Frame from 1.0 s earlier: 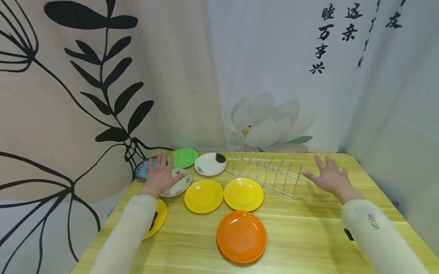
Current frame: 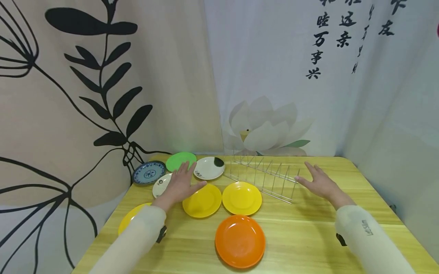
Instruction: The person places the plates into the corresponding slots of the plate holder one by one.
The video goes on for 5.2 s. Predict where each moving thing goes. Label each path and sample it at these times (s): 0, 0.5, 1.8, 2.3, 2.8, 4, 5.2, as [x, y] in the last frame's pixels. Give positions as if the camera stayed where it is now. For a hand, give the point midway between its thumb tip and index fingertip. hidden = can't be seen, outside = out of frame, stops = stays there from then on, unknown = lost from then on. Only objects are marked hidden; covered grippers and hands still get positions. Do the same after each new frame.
orange plate: [240, 241] [240, 241] [240, 241] [240, 241] [238, 241] [236, 209] [260, 158]
left hand: [197, 172] [205, 179] [218, 221] [220, 227] [219, 226] [215, 195] [241, 151]

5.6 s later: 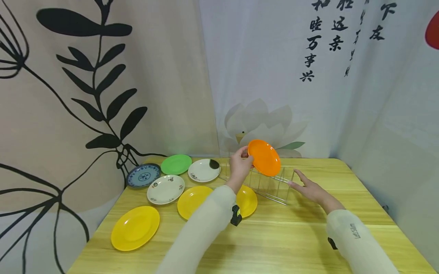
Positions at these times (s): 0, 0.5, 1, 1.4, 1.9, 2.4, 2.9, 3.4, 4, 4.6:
orange plate: [264, 158] [275, 162] [282, 167] [286, 180] stops
left hand: [247, 152] [259, 154] [270, 157] [270, 157] [260, 156] [243, 155] [214, 155] [179, 162] [144, 176] [117, 196]

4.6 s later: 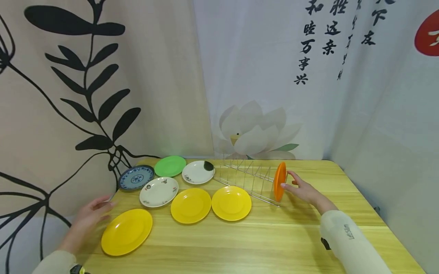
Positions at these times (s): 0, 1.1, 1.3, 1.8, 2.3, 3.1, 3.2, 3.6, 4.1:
yellow plate: [127, 232] [128, 232] [128, 232] [127, 231] [130, 221] [152, 193] [156, 190] [171, 177] [185, 166]
left hand: [108, 198] [110, 220] [109, 222] [110, 221] [109, 214] [129, 190] [133, 186] [149, 173] [163, 161]

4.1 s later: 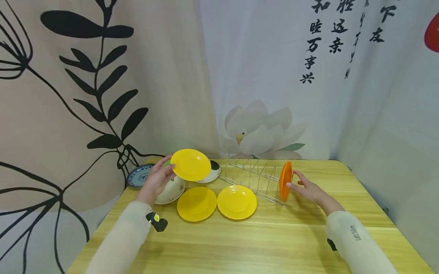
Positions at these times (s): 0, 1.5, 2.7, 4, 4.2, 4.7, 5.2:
yellow plate: [191, 164] [247, 157] [271, 167] [275, 178] stops
left hand: [170, 160] [229, 149] [260, 155] [234, 163] [226, 166] [203, 171] [184, 176]

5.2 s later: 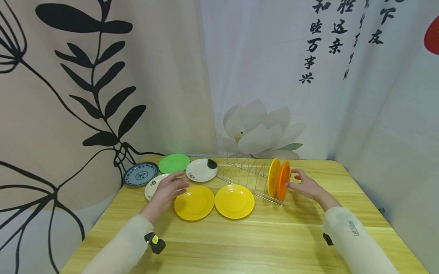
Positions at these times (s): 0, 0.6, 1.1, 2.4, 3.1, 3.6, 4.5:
yellow plate: [194, 202] [194, 202] [194, 202] [196, 202] [198, 201] [199, 201] [195, 188]
left hand: [182, 175] [169, 181] [166, 189] [170, 202] [177, 196] [178, 197] [176, 180]

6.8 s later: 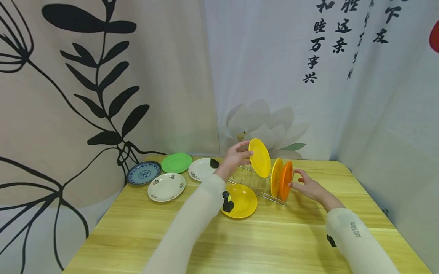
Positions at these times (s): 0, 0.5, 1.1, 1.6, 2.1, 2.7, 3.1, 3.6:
yellow plate: [260, 158] [264, 163] [267, 175] stops
left hand: [249, 147] [255, 152] [249, 153] [240, 153] [224, 158] [212, 171] [209, 183] [212, 194]

